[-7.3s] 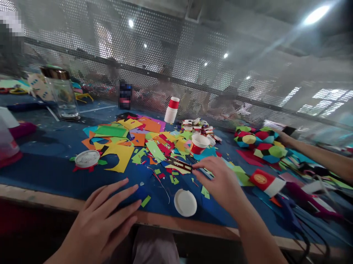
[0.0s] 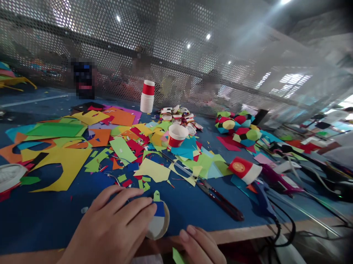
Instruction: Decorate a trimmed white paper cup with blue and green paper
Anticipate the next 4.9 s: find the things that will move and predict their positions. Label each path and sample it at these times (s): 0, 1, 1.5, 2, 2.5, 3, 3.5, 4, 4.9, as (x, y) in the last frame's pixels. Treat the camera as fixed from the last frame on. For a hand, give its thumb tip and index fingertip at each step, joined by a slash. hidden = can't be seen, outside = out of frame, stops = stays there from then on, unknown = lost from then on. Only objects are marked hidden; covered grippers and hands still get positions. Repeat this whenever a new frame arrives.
trimmed white paper cup: (158, 221) (156, 228) (156, 227) (153, 226) stops
green paper piece with drawn face: (157, 196) (153, 201) (151, 204) (149, 201) (150, 203) (152, 209) (151, 207) (151, 204) (153, 211)
small light green paper strip: (178, 256) (162, 243) (155, 240) (155, 237) (153, 236) (155, 243) (155, 241) (155, 241) hidden
dark blue paper piece: (159, 209) (155, 217) (154, 217) (150, 215) (150, 219) (150, 225) (150, 224) (151, 221) (150, 230)
left hand: (150, 219)/(159, 211) (146, 225)/(153, 226) (149, 236)/(153, 227) (142, 245)/(148, 221) (140, 237)/(147, 218) (141, 233)/(147, 216) (141, 231)/(147, 216) (142, 232)/(148, 218) (144, 237)/(148, 222)
right hand: (183, 250)/(169, 232) (179, 244)/(160, 240) (167, 235)/(163, 252) (166, 234)/(158, 250) (165, 235)/(158, 247) (165, 237)/(159, 250) stops

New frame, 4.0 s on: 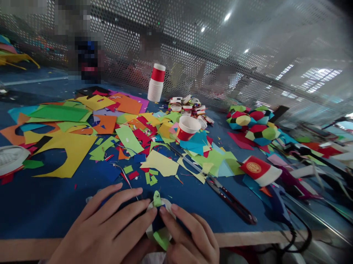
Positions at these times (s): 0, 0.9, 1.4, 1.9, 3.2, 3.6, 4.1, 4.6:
trimmed white paper cup: (161, 221) (161, 221) (161, 221) (160, 219) (164, 221) (164, 222) (162, 214) (172, 211)
green paper piece with drawn face: (158, 199) (159, 206) (159, 206) (158, 204) (168, 201) (172, 217) hidden hidden
small light green paper strip: (162, 239) hidden hidden (184, 248) hidden hidden (185, 201) (185, 201)
dark blue paper piece: (158, 219) (158, 227) (158, 227) (159, 225) (165, 218) hidden hidden hidden
left hand: (150, 230)/(155, 214) (152, 235)/(155, 219) (149, 233)/(154, 215) (138, 222)/(154, 216) (149, 207)/(160, 211) (156, 207)/(159, 220) (110, 261)/outside unknown

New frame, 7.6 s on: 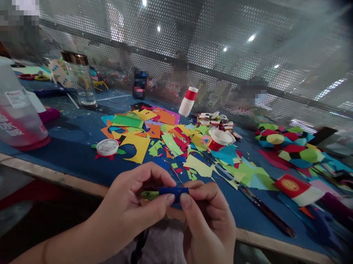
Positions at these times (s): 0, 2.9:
dark blue paper piece: (168, 194) (193, 184)
blue hot glue gun: (325, 224) (304, 214)
cut red and white paper cup shell: (298, 191) (271, 184)
left hand: (174, 194)/(171, 190) (204, 191)/(192, 183)
right hand: (183, 191)/(188, 198) (292, 195)/(287, 196)

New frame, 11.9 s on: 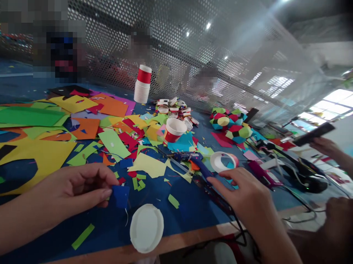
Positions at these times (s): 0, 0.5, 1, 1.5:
dark blue paper piece: (120, 195) (121, 194) (122, 193) (119, 172)
right hand: (213, 177)/(220, 179) (183, 221)/(175, 200) (186, 214)/(196, 216) (137, 181)/(131, 170)

